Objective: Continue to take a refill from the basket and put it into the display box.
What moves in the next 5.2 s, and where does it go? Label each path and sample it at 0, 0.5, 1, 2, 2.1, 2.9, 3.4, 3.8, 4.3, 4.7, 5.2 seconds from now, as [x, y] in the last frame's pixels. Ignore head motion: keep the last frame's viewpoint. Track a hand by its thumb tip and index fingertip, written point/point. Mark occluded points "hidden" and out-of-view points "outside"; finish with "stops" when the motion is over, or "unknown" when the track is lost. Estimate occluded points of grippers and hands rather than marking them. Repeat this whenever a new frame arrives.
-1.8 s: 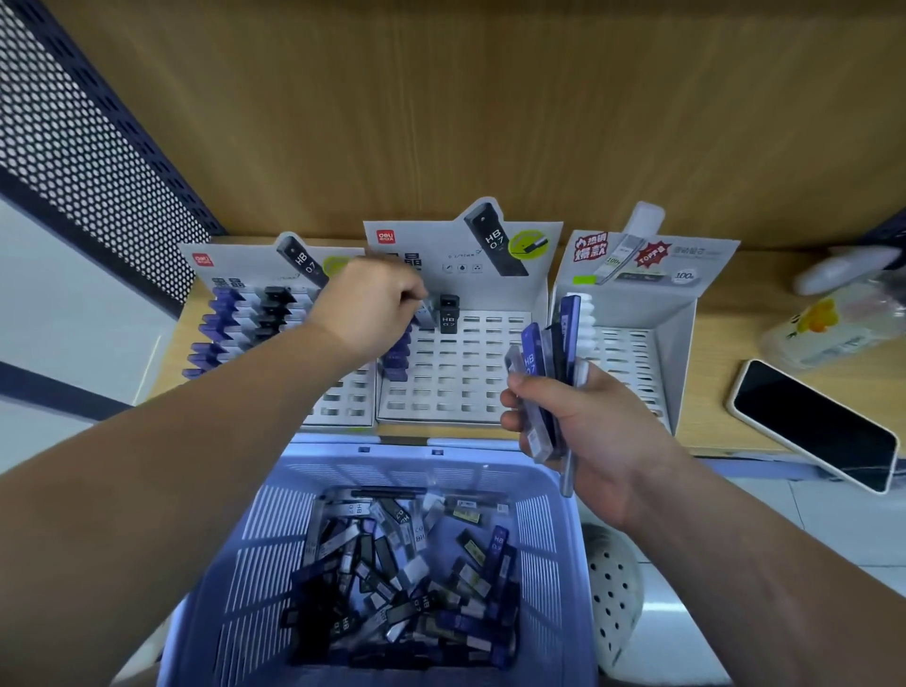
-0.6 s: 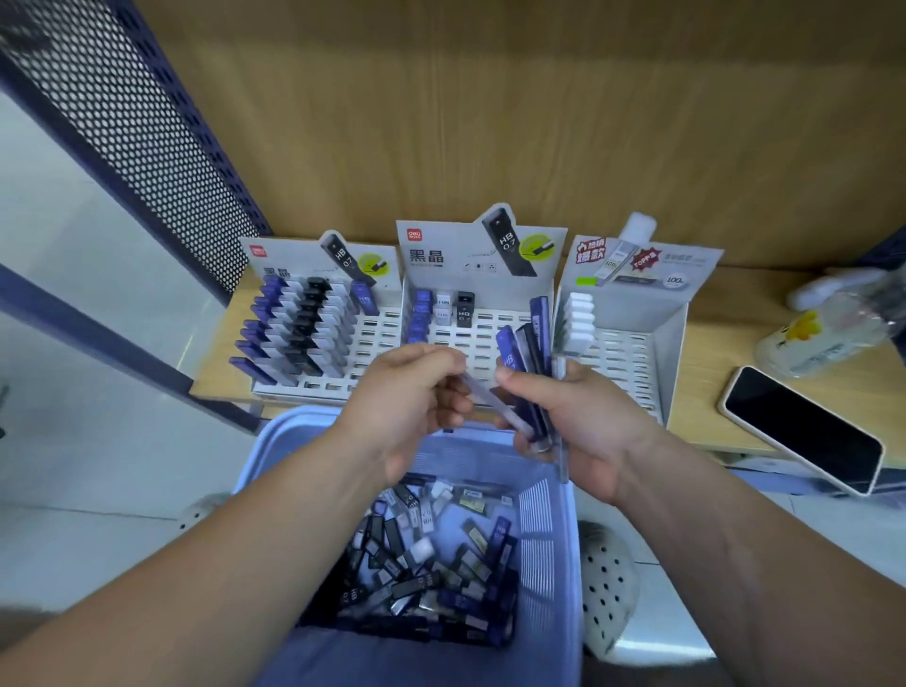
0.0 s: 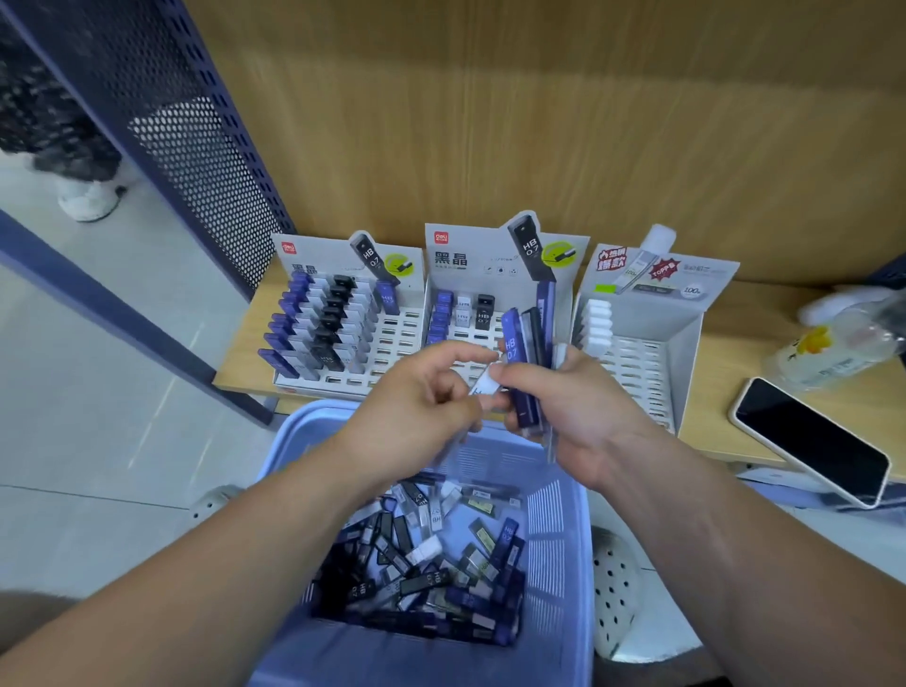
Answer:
bunch of blue, black and grey refill cases: [532, 361] [476, 345] [472, 353] [478, 357] [476, 358] [464, 353] [472, 356] [497, 368] [483, 367] [489, 359] [495, 362]
light grey lead refill case: [481, 391] [330, 359] [328, 362] [347, 364] [347, 365] [350, 348] [351, 357] stops
blue lead refill case: [517, 354] [460, 341] [454, 350] [460, 354] [458, 355] [445, 353] [435, 376] [321, 305] [370, 294] [375, 295] [383, 299]
left hand: [488, 400]/[495, 360] [330, 337]/[323, 321] [322, 353]/[322, 343] [330, 357]/[339, 345] [334, 359]/[343, 347] [353, 350]/[347, 340] [403, 347]/[404, 344] [310, 281]/[308, 275] [357, 285]/[363, 281] [363, 279]/[369, 277] [376, 284]/[374, 288]
right hand: [486, 370]/[505, 355] [434, 351]/[451, 348] [431, 361]/[446, 365] [436, 366]/[454, 366] [436, 367]/[454, 366] [423, 357]/[432, 360] [429, 351]/[436, 374] [453, 349]/[465, 358] [439, 353]/[468, 353] [450, 347]/[461, 356] [456, 342]/[463, 355]

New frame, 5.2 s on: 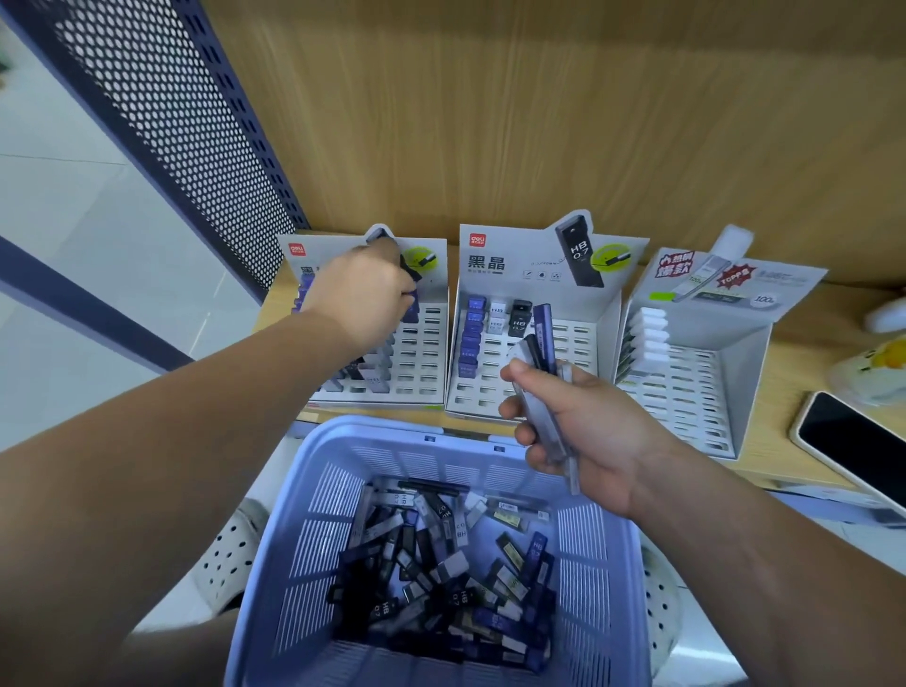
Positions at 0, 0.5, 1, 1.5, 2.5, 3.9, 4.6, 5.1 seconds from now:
bunch of blue, black and grey refill cases: [544, 385] [552, 404] [608, 426] [703, 413] [548, 396] [533, 387] [549, 374] [557, 376]
light grey lead refill case: [539, 416] [549, 425] [594, 462] [555, 350] [338, 347] [427, 293] [432, 297] [435, 299]
black lead refill case: hidden hidden hidden hidden hidden [538, 419] [543, 365] [547, 381]
blue lead refill case: hidden hidden hidden hidden hidden [526, 337] [556, 317] [565, 328]
light grey lead refill case: hidden hidden hidden hidden hidden hidden [572, 445] [572, 463]
left hand: [403, 289]/[399, 293] [519, 377]/[516, 357] [573, 422]/[559, 395] [529, 323]/[533, 310] [321, 335]/[335, 324] [415, 268]/[425, 274] [453, 275]/[455, 277] [522, 394]/[518, 350]
right hand: [502, 364]/[504, 374] [517, 368]/[500, 391] [577, 405]/[556, 431] [687, 369]/[655, 397] [521, 360]/[506, 388] [505, 352]/[492, 382] [529, 327]/[498, 356] [531, 337]/[507, 363]

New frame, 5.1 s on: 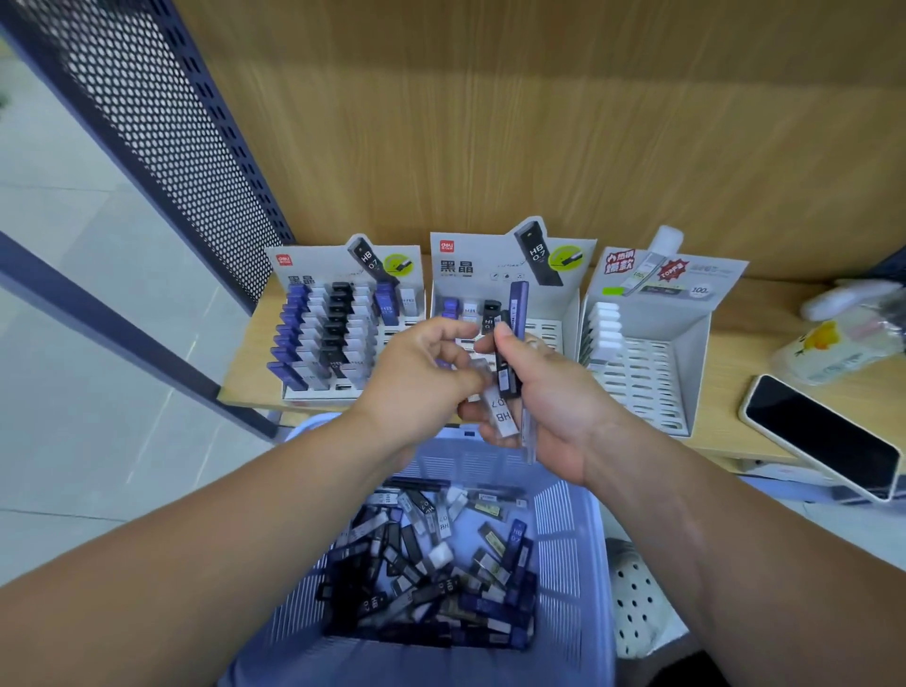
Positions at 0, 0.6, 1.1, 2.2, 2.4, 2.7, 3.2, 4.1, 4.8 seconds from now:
bunch of blue, black and grey refill cases: [514, 357] [574, 351] [575, 352] [575, 371] [572, 366] [567, 363] [556, 366] [575, 359] [588, 365]
light grey lead refill case: [495, 401] [510, 398] [523, 376] [471, 325] stops
black lead refill case: [505, 361] [565, 351] [564, 345] [565, 372] [562, 369] [556, 364] [536, 372] [534, 391] [495, 321]
blue lead refill case: [518, 314] [591, 309] [591, 309] [584, 340] [580, 338] [574, 335] [555, 340] [566, 338] [585, 352]
light grey lead refill case: [529, 432] [571, 418] [574, 416] [588, 439] [586, 437] [582, 434] [582, 433] [602, 442] [605, 434]
left hand: [485, 376]/[481, 338] [480, 392]/[496, 359] [509, 396]/[517, 351] [464, 316]/[464, 316] [461, 314]/[462, 315] [460, 315]/[461, 326] [538, 335]/[538, 343] [547, 383]/[565, 351] [489, 306]/[498, 293]
right hand: [489, 323]/[471, 348] [564, 317]/[544, 340] [563, 314]/[539, 335] [564, 343]/[538, 366] [561, 341]/[536, 364] [554, 335]/[527, 357] [535, 351]/[524, 367] [549, 358]/[551, 371] [569, 352]/[548, 374]

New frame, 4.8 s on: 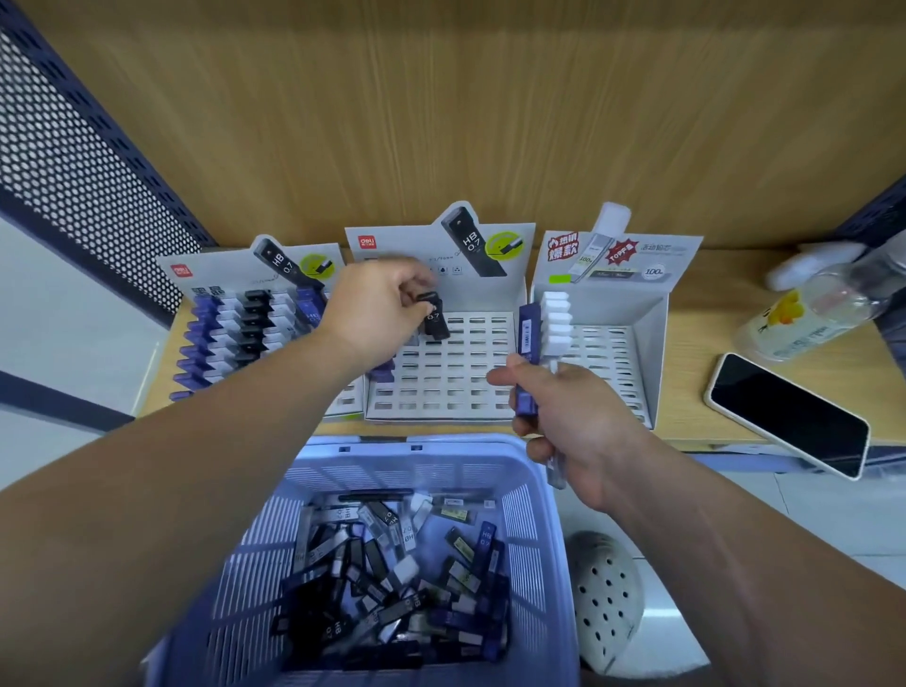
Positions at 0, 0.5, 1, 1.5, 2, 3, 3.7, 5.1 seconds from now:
bunch of blue, black and grey refill cases: [532, 368] [525, 370] [494, 375] hidden hidden hidden hidden hidden
blue lead refill case: [528, 354] [522, 357] [487, 361] [408, 378] [311, 388] [299, 310] [311, 320] hidden
light grey lead refill case: [555, 446] [547, 450] [544, 458] [504, 403] [389, 392] [445, 419] [448, 408] [385, 354]
left hand: [425, 305]/[434, 290] [417, 317]/[424, 310] [449, 314]/[457, 308] [364, 396]/[367, 392] [301, 390]/[314, 393] [285, 296]/[281, 284] [289, 302]/[290, 300] [354, 396]/[358, 387]
right hand: [510, 356]/[489, 382] [507, 351]/[480, 380] [473, 358]/[453, 386] [444, 352]/[444, 362] [301, 350]/[288, 342] [385, 330]/[377, 361] [405, 332]/[386, 369] [405, 311]/[405, 310]

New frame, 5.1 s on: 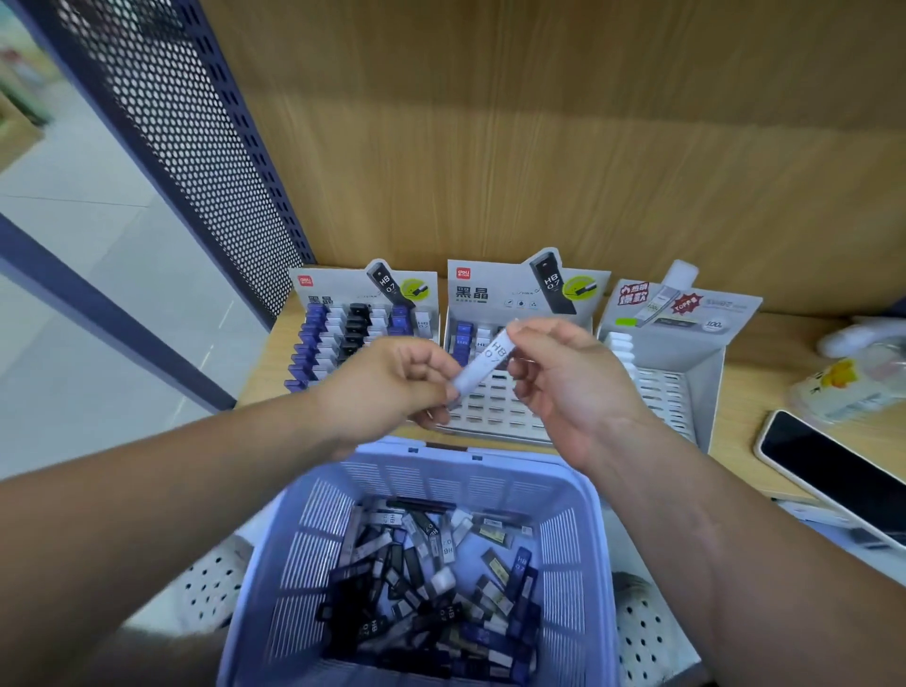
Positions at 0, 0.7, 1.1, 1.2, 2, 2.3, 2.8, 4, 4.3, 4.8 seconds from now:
light grey lead refill case: [481, 365] [467, 370] [419, 326] [423, 326] [420, 329] [419, 334] [419, 334] hidden hidden hidden
left hand: [451, 398]/[457, 389] [348, 355]/[340, 314] [346, 352]/[343, 307] [345, 353]/[342, 308] [346, 350]/[342, 301] [327, 363]/[324, 315] [271, 546]/[277, 488] [272, 552]/[271, 498] stops
right hand: [504, 331]/[506, 330] [488, 355]/[493, 347] [432, 311]/[431, 306] [431, 314]/[431, 309] [427, 321]/[425, 323] [420, 353]/[418, 345] [411, 568]/[415, 541] [393, 639]/[406, 625] [401, 621]/[407, 619] [387, 659]/[400, 628]

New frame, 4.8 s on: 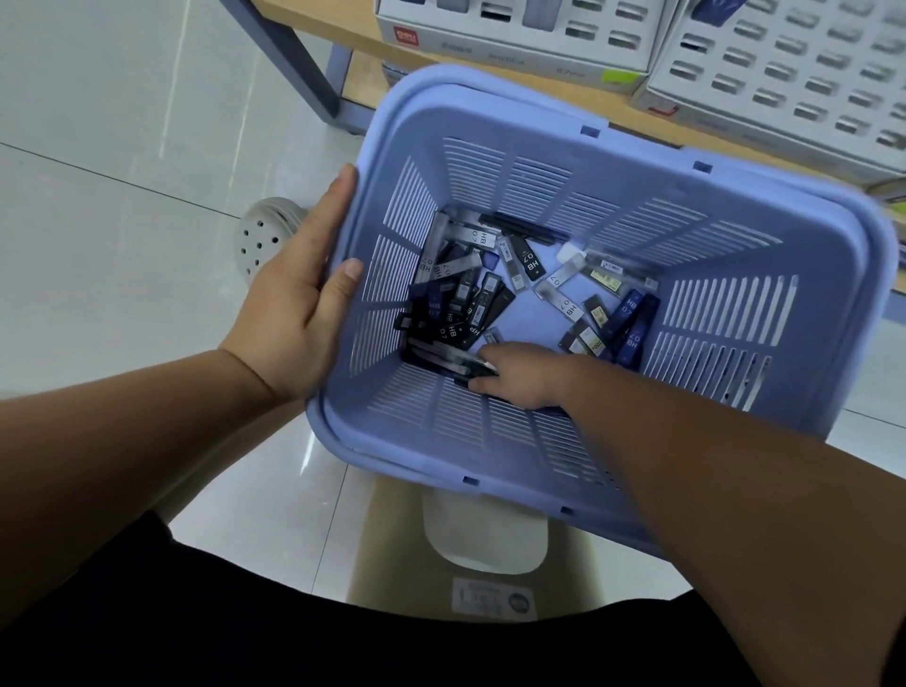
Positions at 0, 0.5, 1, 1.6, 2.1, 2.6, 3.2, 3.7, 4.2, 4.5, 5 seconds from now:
handful of assorted refill cases: hidden hidden [485, 373] [522, 281] [513, 287] [513, 295] [571, 311] [600, 321] [616, 329] [621, 318] [640, 326]
small handful of dark blue refill cases: hidden hidden hidden hidden hidden hidden hidden hidden [463, 279] [486, 276] [540, 387]
left hand: [353, 258]/[344, 173] [353, 257]/[344, 171] [353, 257]/[345, 171] [358, 260]/[349, 174] [356, 261]/[350, 174] [358, 260]/[348, 170] [474, 255]/[469, 227] [449, 305]/[428, 260] [470, 287]/[456, 283] [502, 271]/[494, 281] [570, 357]/[582, 370]
right hand: [470, 381]/[478, 353] [462, 392]/[476, 356] [473, 398]/[487, 372] [493, 284]/[508, 287] [484, 294]/[500, 294] [486, 300]/[495, 293] [547, 302]/[547, 297] [573, 310]/[576, 308] [585, 313]/[594, 311] [589, 312]/[595, 312] [620, 287]/[613, 294]

